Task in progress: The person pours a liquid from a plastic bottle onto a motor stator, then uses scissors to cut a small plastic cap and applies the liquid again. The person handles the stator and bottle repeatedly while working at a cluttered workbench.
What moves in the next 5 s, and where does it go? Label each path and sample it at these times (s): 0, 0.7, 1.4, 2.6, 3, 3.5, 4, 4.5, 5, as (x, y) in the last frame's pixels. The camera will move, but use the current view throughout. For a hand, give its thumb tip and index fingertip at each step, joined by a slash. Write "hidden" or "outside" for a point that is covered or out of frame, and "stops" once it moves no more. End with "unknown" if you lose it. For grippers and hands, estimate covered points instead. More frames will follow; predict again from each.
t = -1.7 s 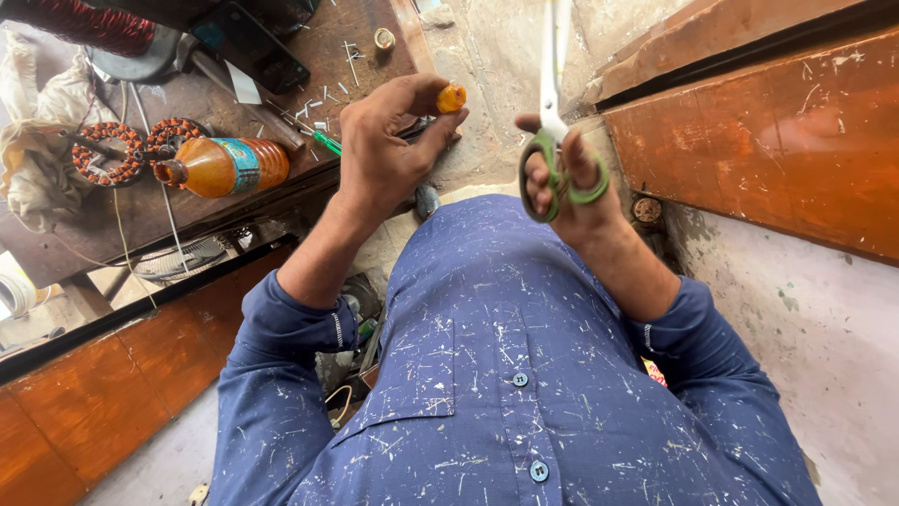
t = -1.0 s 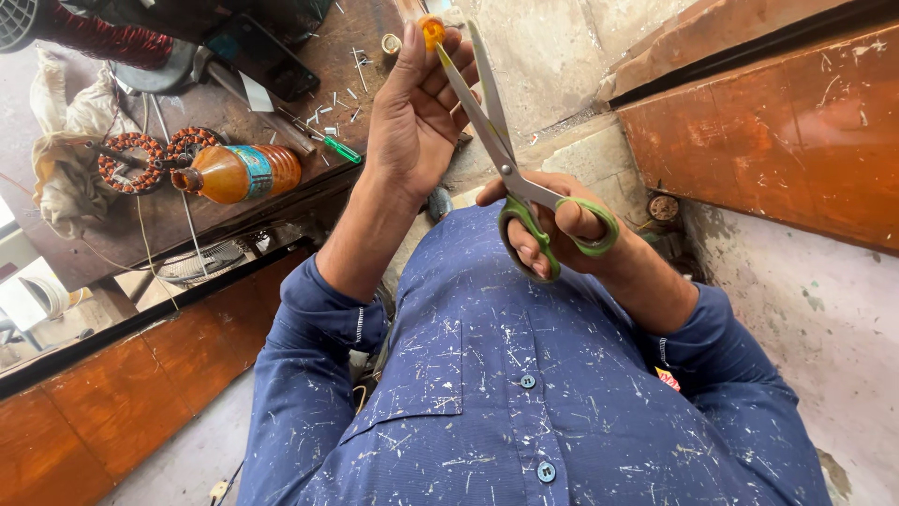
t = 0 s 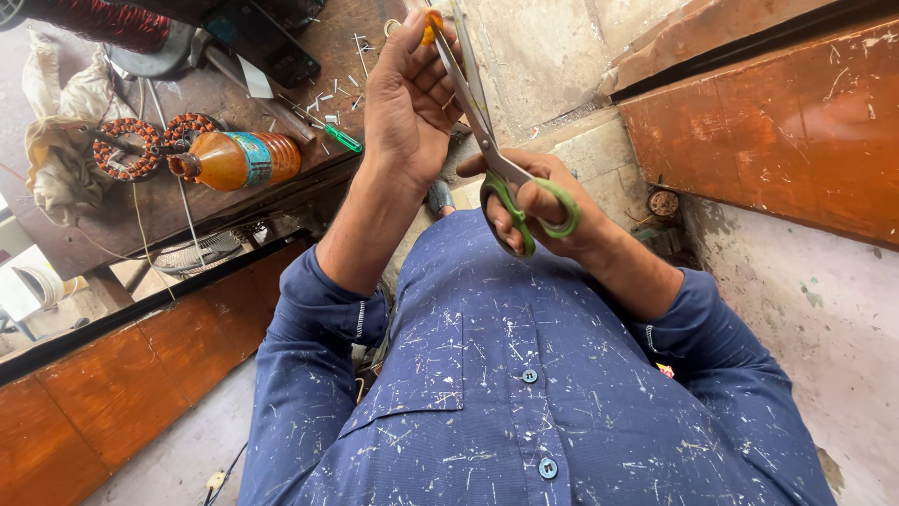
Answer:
green-handled scissors: (497, 163) (496, 152) (491, 158) (481, 153) (508, 140) (524, 124) (555, 101) (697, 3) (641, 81)
small orange plastic cap: (433, 24) (433, 28) (422, 25) (420, 41) (440, 81) stops
left hand: (408, 22)/(444, 38) (413, 32)/(442, 38) (400, 28)/(437, 37) (402, 33)/(434, 53) (383, 69)/(397, 79) (432, 86)/(433, 85) (447, 97)/(444, 94) (447, 112)/(440, 108) (423, 147)/(418, 143)
right hand: (537, 190)/(463, 171) (565, 149)/(460, 172) (540, 189)/(459, 172) (501, 219)/(458, 157) (527, 182)/(479, 141) (563, 157)/(499, 137) (543, 125)/(541, 101) (660, 25)/outside (606, 97)/(613, 86)

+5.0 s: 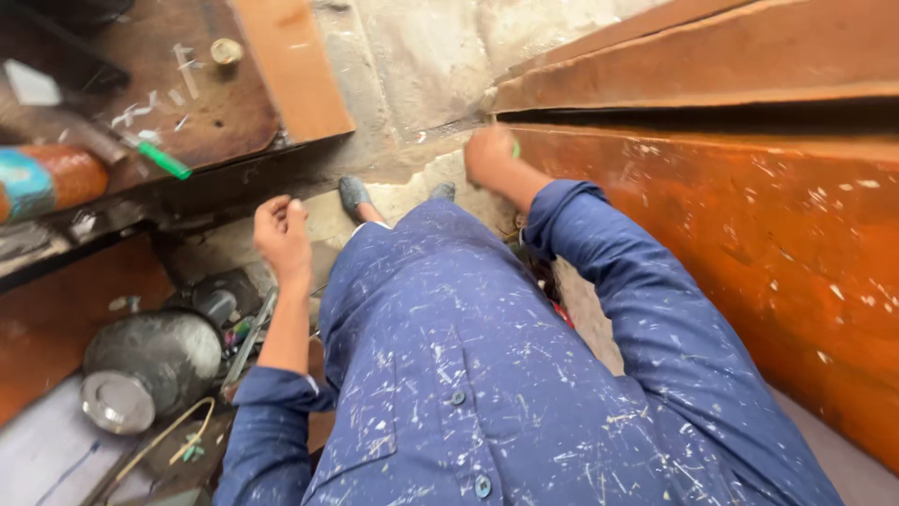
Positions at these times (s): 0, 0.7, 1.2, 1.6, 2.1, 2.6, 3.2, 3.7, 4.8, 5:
green-handled scissors: (513, 146) (296, 89) (343, 88) hidden hidden hidden outside stops
small orange plastic cap: (310, 163) (310, 163) (310, 163) (310, 163) (310, 163) outside outside outside (218, 158) (234, 176)
left hand: (295, 204)/(289, 198) (310, 209)/(282, 209) (349, 239)/(333, 245) (375, 248)/(375, 261) (441, 203)/(452, 223) (459, 192)/(468, 218) (419, 245)/(419, 253) (365, 203)/(368, 205) (423, 109)/(331, 124) (437, 71)/(327, 82)
right hand: (483, 157)/(488, 147) (353, 117)/(341, 101) (408, 88)/(383, 77) outside (352, 28)/(339, 8) outside outside outside (377, 61)/(346, 34) (381, 63)/(356, 39)

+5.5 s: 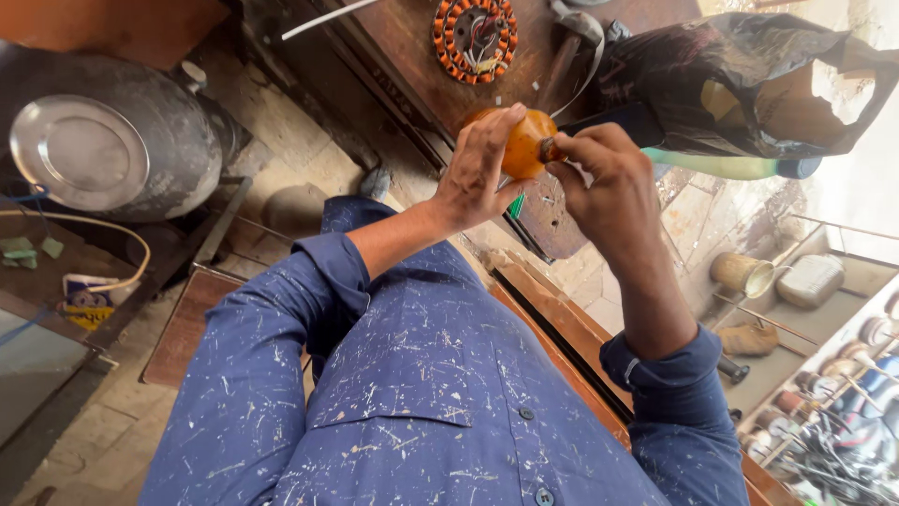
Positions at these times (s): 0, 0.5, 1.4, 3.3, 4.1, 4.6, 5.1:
small orange plastic cap: (551, 148) (534, 122) (503, 77) (503, 77) hidden hidden hidden
plastic bottle of amber liquid with blue label: (517, 143) (512, 150) (473, 87) (473, 87) (475, 113) (553, 228) (688, 285)
round motor stator with copper coils: (473, 38) (473, 38) (473, 38) (473, 38) outside outside (586, 156)
left hand: (528, 179)/(514, 112) (526, 184)/(507, 114) (425, 123)/(401, 71) outside outside outside (547, 87)/(522, 102)
right hand: (548, 164)/(554, 140) (523, 60)/(547, 14) (600, 202)/(587, 194) (494, 217)/(519, 201) (449, 147)/(500, 95) (529, 244)/(595, 228) (659, 297)/(758, 304)

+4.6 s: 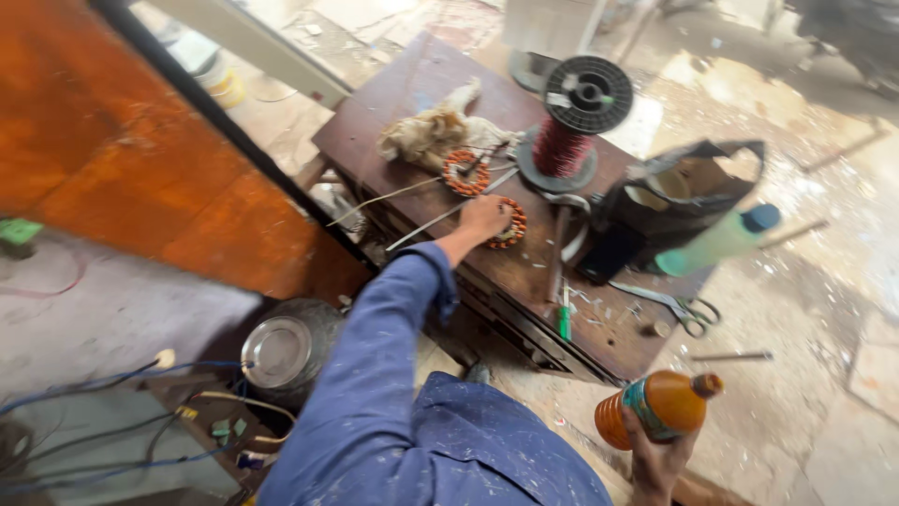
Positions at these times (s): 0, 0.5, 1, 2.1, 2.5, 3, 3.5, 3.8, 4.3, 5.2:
plastic bottle of amber liquid with blue label: (653, 408) (812, 440) outside outside outside outside outside outside outside outside
round motor stator with copper coils: (501, 222) (591, 317) (645, 386) (703, 385) (706, 387) (710, 390) (734, 460) outside outside outside
left hand: (510, 208)/(502, 208) (599, 295)/(586, 308) (652, 366)/(647, 372) (714, 357)/(699, 371) (715, 355)/(700, 364) (718, 362)/(704, 368) (763, 437)/(740, 435) outside outside outside
right hand: (629, 417)/(686, 396) (779, 451)/(865, 430) outside outside outside outside outside outside outside outside

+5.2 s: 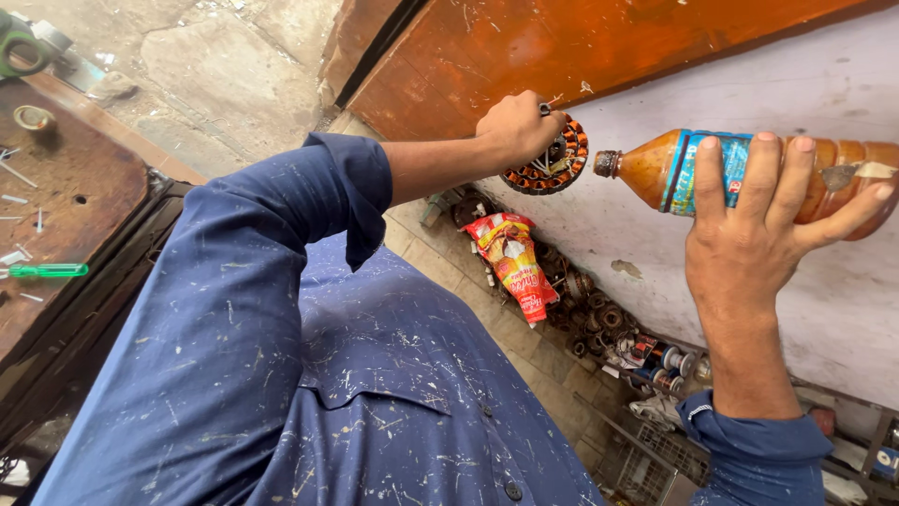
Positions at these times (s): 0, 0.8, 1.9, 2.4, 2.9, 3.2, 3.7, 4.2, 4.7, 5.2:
plastic bottle of amber liquid with blue label: (744, 177) (738, 165) (738, 156) (736, 152) (734, 149) (734, 145) (731, 147) (730, 149) (722, 149) (721, 149)
left hand: (559, 117)/(535, 128) (558, 107)/(534, 120) (557, 102)/(532, 115) (555, 101)/(531, 112) (554, 99)/(532, 110) (553, 98)/(529, 108) (552, 98)/(529, 109) (551, 100)/(528, 110) (551, 102)/(527, 111) (545, 105)/(526, 114)
right hand: (725, 200)/(709, 158) (721, 191)/(709, 153) (727, 181)/(718, 148) (731, 176)/(721, 141) (732, 174)/(719, 139) (735, 173)/(720, 136) (733, 175)/(717, 138) (732, 177)/(716, 139) (721, 175)/(709, 143) (725, 177)/(710, 141)

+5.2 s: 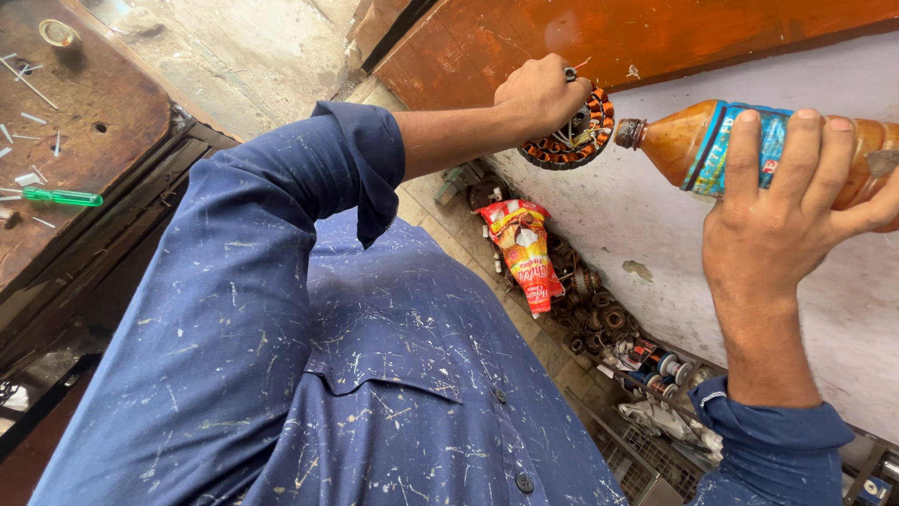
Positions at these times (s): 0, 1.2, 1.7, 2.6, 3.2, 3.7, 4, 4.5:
small orange plastic cap: hidden hidden hidden (799, 242) (836, 264) (895, 324) outside outside
plastic bottle of amber liquid with blue label: (764, 156) (749, 160) (762, 155) (825, 194) (846, 208) outside outside outside
round motor stator with copper coils: (567, 125) (564, 129) (564, 128) (537, 155) (520, 165) (471, 171) (417, 185) (432, 194)
left hand: (581, 85)/(558, 93) (580, 89)/(554, 96) (579, 88)/(557, 101) (551, 124)/(531, 113) (533, 136)/(514, 129) (485, 145)/(470, 148) (434, 161)/(415, 153) (451, 169)/(432, 165)
right hand: (762, 186)/(754, 145) (742, 184)/(735, 152) (751, 185)/(755, 144) (747, 205)/outside (750, 220)/outside outside outside outside

